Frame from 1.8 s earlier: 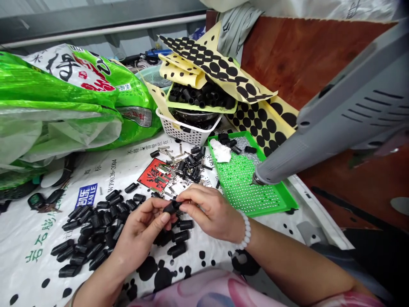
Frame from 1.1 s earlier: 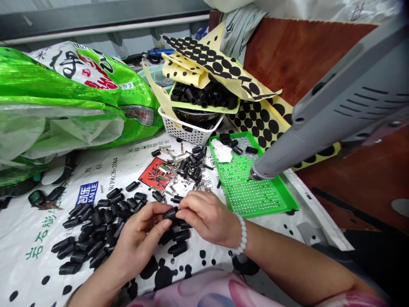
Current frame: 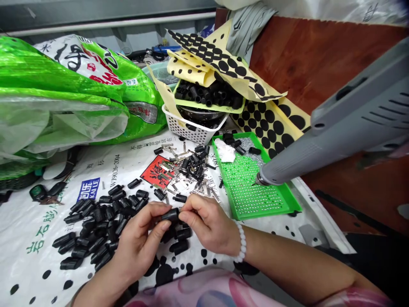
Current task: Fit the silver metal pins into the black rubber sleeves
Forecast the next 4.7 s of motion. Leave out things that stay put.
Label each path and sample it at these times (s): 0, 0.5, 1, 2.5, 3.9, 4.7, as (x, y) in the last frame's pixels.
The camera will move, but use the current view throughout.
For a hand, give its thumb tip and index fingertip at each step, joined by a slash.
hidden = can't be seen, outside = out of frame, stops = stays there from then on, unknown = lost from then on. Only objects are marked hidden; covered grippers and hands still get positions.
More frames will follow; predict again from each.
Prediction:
black rubber sleeve: (170, 216) (172, 216) (150, 200) (107, 216) (104, 224) (93, 233)
left hand: (165, 222)/(169, 213) (165, 224)/(173, 215) (149, 207)/(150, 195) (101, 222)/(109, 210) (104, 227)/(111, 217) (92, 225)/(100, 233)
right hand: (183, 213)/(187, 221) (179, 210)/(187, 217) (193, 189)/(189, 194) (155, 197)/(156, 200) (110, 221)/(113, 221) (97, 238)/(107, 234)

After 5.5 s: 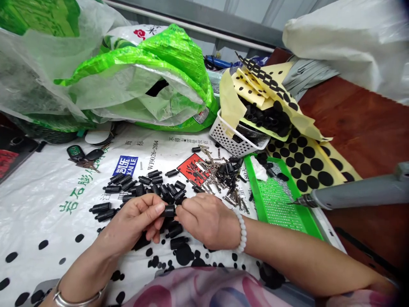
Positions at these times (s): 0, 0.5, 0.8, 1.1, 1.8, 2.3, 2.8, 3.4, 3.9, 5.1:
black rubber sleeve: (168, 211) (167, 208) (173, 210) (182, 218) (199, 236) (198, 215) (157, 158) (159, 157) stops
black rubber sleeve: (196, 149) (196, 149) (196, 149) (196, 149) (196, 149) (196, 149) (196, 149) (196, 148) (172, 134) (210, 214)
left hand: (165, 204)/(162, 215) (163, 211)/(165, 206) (168, 211)/(170, 205) (179, 209)/(175, 226) (198, 234)/(196, 231) (197, 220)/(198, 207) (169, 160)/(164, 158) (198, 149)/(196, 144) (178, 138)/(172, 135) (209, 220)/(205, 209)
right hand: (178, 217)/(183, 219) (177, 207)/(178, 218) (184, 215)/(184, 219) (189, 225)/(192, 223) (208, 239)/(207, 247) (211, 213)/(206, 215) (218, 159)/(217, 162) (208, 161)/(206, 163) (216, 152)/(214, 152) (223, 214)/(221, 217)

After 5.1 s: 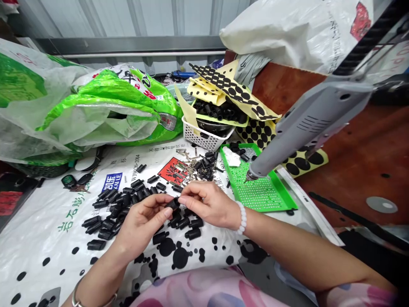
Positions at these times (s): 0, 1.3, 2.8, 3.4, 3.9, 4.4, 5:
black rubber sleeve: (174, 203) (182, 216) (173, 223) (172, 229) (173, 233) (171, 226) (181, 211)
left hand: (172, 208)/(172, 201) (173, 223)/(180, 212) (166, 228)/(169, 219) (169, 234)/(173, 225) (167, 238)/(174, 227) (168, 231)/(172, 222) (170, 218)/(169, 200)
right hand: (181, 200)/(183, 204) (184, 212)/(189, 216) (182, 224)/(179, 223) (183, 231)/(189, 235) (183, 232)/(188, 245) (181, 227)/(186, 240) (179, 219)/(176, 210)

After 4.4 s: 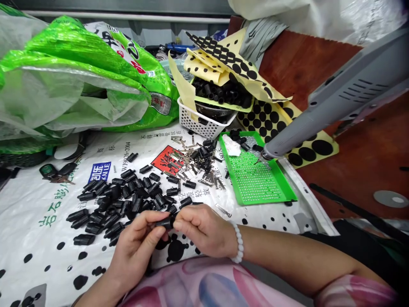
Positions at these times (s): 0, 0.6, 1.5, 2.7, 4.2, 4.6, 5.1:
black rubber sleeve: (165, 222) (176, 206) (170, 214) (177, 218) (195, 154) (196, 155) (202, 150)
left hand: (162, 226)/(166, 217) (163, 214)/(163, 194) (159, 209)/(161, 222) (163, 216)/(166, 230) (159, 234)/(159, 230) (173, 172)/(171, 175) (196, 155)/(194, 154)
right hand: (176, 223)/(182, 236) (174, 215)/(170, 205) (173, 219)/(170, 212) (176, 223)/(177, 218) (196, 159)/(198, 160) (200, 160)/(201, 163) (205, 150)/(203, 149)

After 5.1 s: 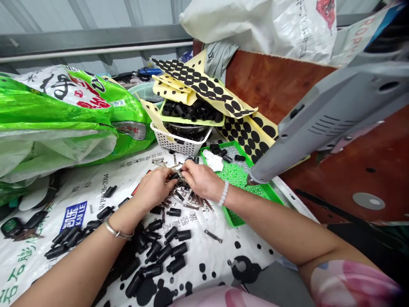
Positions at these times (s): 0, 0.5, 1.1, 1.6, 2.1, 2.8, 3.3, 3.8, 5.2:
black rubber sleeve: (181, 173) (166, 202) (168, 219) (164, 225) (163, 229) (192, 249) (193, 245) stops
black rubber sleeve: hidden hidden hidden hidden hidden hidden hidden (192, 167) (174, 236)
left hand: (177, 179)/(176, 177) (165, 211)/(165, 201) (163, 229)/(162, 219) (158, 229)/(155, 227) (154, 235)/(152, 236) (161, 245)/(162, 234) (160, 195)/(158, 193) (191, 172)/(194, 167) (168, 237)/(175, 228)
right hand: (184, 173)/(183, 171) (169, 204)/(167, 193) (167, 228)/(165, 219) (170, 229)/(159, 225) (163, 235)/(157, 226) (195, 252)/(193, 247) (187, 186)/(189, 191) (205, 188)/(195, 181) (188, 239)/(181, 235)

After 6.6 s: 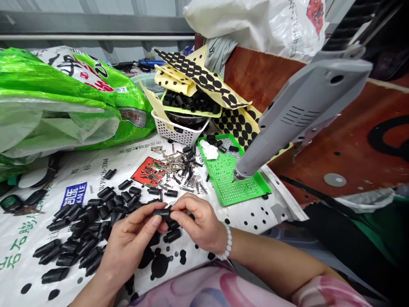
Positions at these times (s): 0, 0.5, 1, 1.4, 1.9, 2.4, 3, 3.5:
black rubber sleeve: (162, 213) (165, 214) (135, 220) hidden hidden hidden hidden hidden
black rubber sleeve: hidden hidden hidden hidden hidden (187, 176) (172, 194) (171, 199)
silver metal pin: hidden hidden hidden hidden hidden (172, 177) (163, 195) (159, 197)
left hand: (159, 217)/(163, 206) (163, 218)/(167, 208) (131, 220)/(133, 212) (135, 199)/(132, 192) (175, 176)/(177, 177) (169, 180)/(168, 180) (165, 195)/(163, 192) (160, 200)/(158, 204)
right hand: (174, 214)/(173, 216) (174, 213)/(175, 217) (175, 159)/(178, 163) (186, 152)/(184, 154) (180, 164)/(180, 165) (186, 181)/(183, 178) (174, 199)/(174, 189) (172, 204)/(170, 200)

